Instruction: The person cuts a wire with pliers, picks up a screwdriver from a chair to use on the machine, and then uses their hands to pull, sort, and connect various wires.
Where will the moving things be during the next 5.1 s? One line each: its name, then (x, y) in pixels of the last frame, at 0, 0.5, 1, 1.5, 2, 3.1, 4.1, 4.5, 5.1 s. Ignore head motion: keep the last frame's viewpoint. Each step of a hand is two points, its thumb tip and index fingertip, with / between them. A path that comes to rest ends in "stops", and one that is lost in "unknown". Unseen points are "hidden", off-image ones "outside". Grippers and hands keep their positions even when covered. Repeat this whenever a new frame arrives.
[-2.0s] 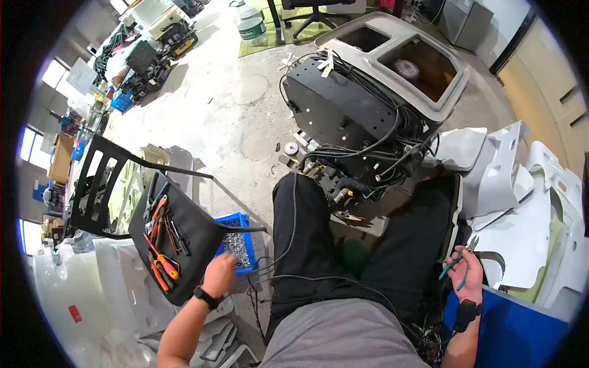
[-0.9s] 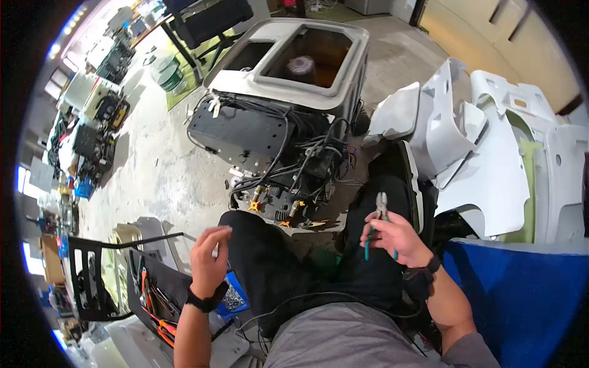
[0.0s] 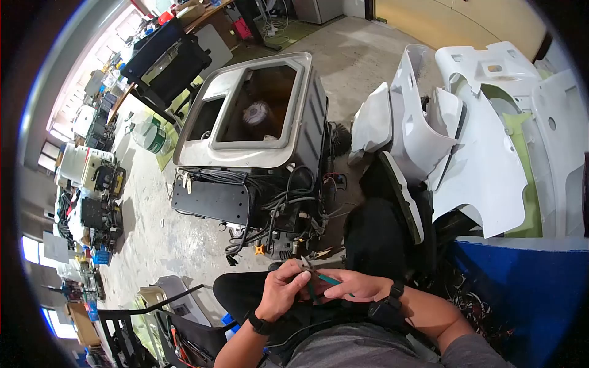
teal-handled cutting pliers: (315, 278) (334, 260) (337, 251) (352, 231) (353, 241) (335, 241) (332, 239) (328, 242) (319, 245)
bundle of black cables: (262, 228) (279, 216) (270, 221) (265, 211) (260, 204) (279, 219) (249, 182) (251, 188) (258, 205)
left hand: (307, 275)/(312, 273) (275, 235)/(268, 221) (261, 243)/(256, 229) (259, 242)/(247, 238) (245, 228)/(238, 224) (267, 248)/(260, 239) (239, 186)/(242, 176) (239, 194)/(240, 181) (240, 212)/(243, 199)
right hand: (322, 295)/(303, 280) (338, 282)/(322, 272) (341, 270)/(328, 262) (349, 243)/(337, 238) (351, 252)/(339, 248) (334, 252)/(324, 249) (330, 249)/(322, 248) (327, 253)/(318, 251) (317, 257)/(309, 254)

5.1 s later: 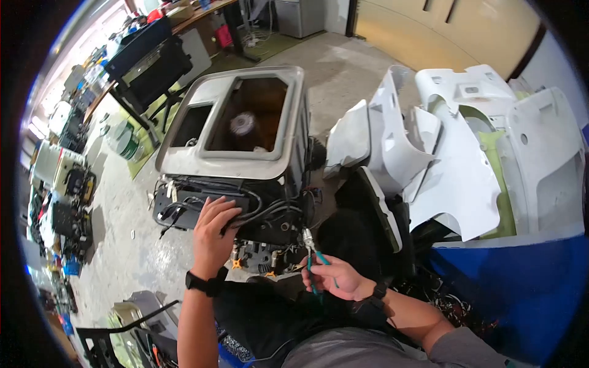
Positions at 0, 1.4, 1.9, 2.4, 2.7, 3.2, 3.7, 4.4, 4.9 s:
teal-handled cutting pliers: (313, 256) (306, 255) (300, 260) (257, 294) (224, 333) outside outside outside outside
bundle of black cables: (244, 217) (253, 224) (262, 234) (247, 230) stops
left hand: (234, 225)/(238, 211) (245, 240)/(236, 209) (233, 255)/(228, 229) (267, 297)/(261, 282) (243, 306)/(251, 299) (180, 359)/(183, 354) outside outside outside
right hand: (312, 267)/(303, 264) (320, 260)/(309, 257) (320, 262)/(308, 258) (285, 300)/(279, 283) (254, 319)/(248, 302) (249, 331)/(241, 316) (251, 330)/(247, 321) (254, 331)/(249, 323) (256, 330)/(253, 322)

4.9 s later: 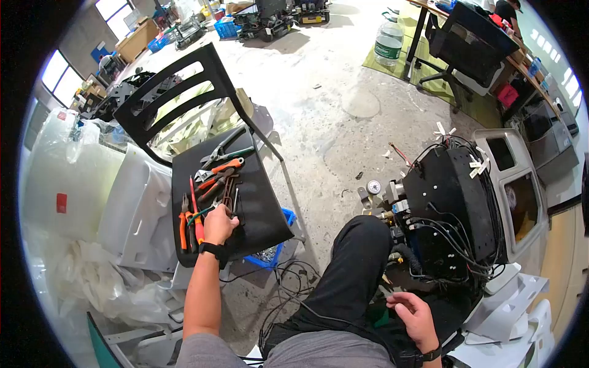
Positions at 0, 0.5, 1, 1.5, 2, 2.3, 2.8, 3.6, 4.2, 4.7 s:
black-handled screwdriver: (235, 204) (293, 216) (439, 305) (482, 319) (493, 310) (500, 298) (471, 311) (293, 238) (246, 210) (246, 210)
bundle of black cables: (446, 237) (446, 237) (446, 237) (451, 252) (457, 242) (457, 252) (448, 248) stops
left hand: (237, 219)/(228, 214) (295, 223)/(294, 218) (439, 308)/(436, 300) (474, 270)/(491, 266) (490, 258)/(498, 254) (485, 263)/(494, 257) (448, 294)/(462, 286) (294, 225)/(291, 226) (244, 201)/(238, 201) (234, 197)/(227, 199)
right hand: (396, 306)/(394, 295) (398, 304)/(394, 292) (441, 317)/(439, 306) (480, 331)/(479, 323) (495, 316)/(496, 310) (499, 303)/(503, 298) (472, 319)/(476, 312) (387, 299)/(389, 283) (390, 301)/(392, 291) (395, 304)/(397, 295)

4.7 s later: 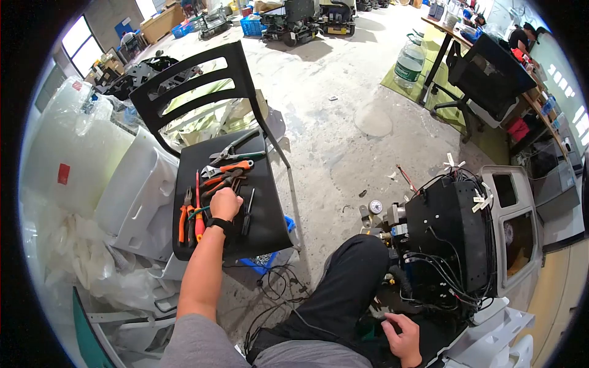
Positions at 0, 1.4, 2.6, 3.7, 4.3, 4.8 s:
bundle of black cables: (440, 271) (440, 271) (474, 264) (466, 269) (463, 271) (456, 261)
thin metal hex key: (237, 187) (436, 326) (486, 326) hidden hidden (487, 296)
left hand: (238, 198)/(231, 199) (421, 326)/(427, 323) (493, 279)/(503, 279) (479, 270)/(489, 267) (473, 271)/(484, 268) (476, 301)/(486, 297)
right hand: (384, 324)/(387, 316) (440, 338)/(440, 332) (485, 330)/(483, 325) (492, 308)/(489, 309) (491, 307)/(490, 303) (489, 309)/(490, 303)

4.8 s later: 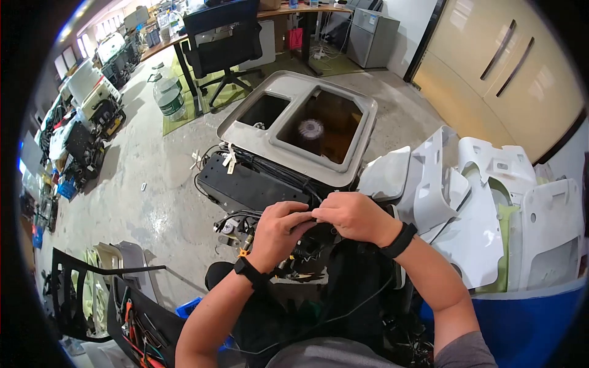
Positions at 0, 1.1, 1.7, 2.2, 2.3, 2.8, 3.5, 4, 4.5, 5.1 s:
bundle of black cables: (267, 216) (295, 227) (295, 227) (295, 227) (295, 227) (293, 225) stops
thin metal hex key: (310, 214) (309, 234) hidden hidden hidden hidden hidden hidden hidden hidden
left hand: (309, 227)/(312, 214) (303, 238)/(303, 230) (296, 254)/(297, 248) (292, 253)/(290, 249) (288, 251)/(288, 247) (289, 240)/(288, 237) (288, 239)/(287, 238) (291, 238)/(289, 237) stops
right hand: (327, 219)/(318, 216) (340, 241)/(340, 233) (334, 263)/(331, 259) (325, 243)/(318, 238) (325, 239)/(317, 232) (328, 233)/(319, 226) stops

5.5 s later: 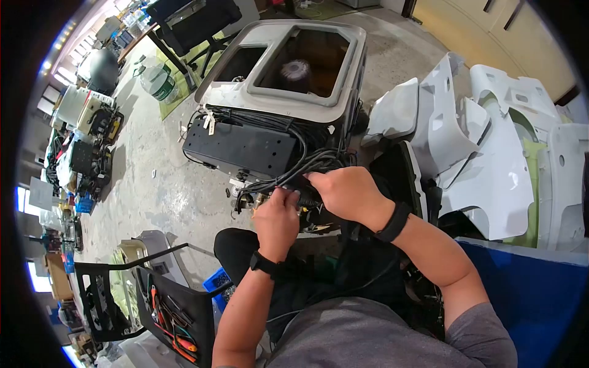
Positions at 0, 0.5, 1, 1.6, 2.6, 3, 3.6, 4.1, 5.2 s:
bundle of black cables: (285, 178) (288, 176) (288, 175) (269, 182) (260, 141) (258, 141) (264, 142) (267, 142) (263, 146)
left hand: (294, 196)/(292, 196) (291, 188)/(290, 192) (284, 189)/(283, 191) (280, 193)/(278, 194) (280, 185)/(277, 186) (285, 188)/(283, 187) (293, 189)/(298, 201) (294, 189)/(302, 199) (293, 181)/(302, 199)
right hand: (319, 184)/(311, 177) (324, 187)/(319, 179) (324, 188)/(317, 178) (288, 186)/(283, 178) (304, 151)/(303, 137) (301, 151)/(302, 139) (301, 152)/(303, 139) (301, 150)/(302, 139) (298, 153)/(298, 143)

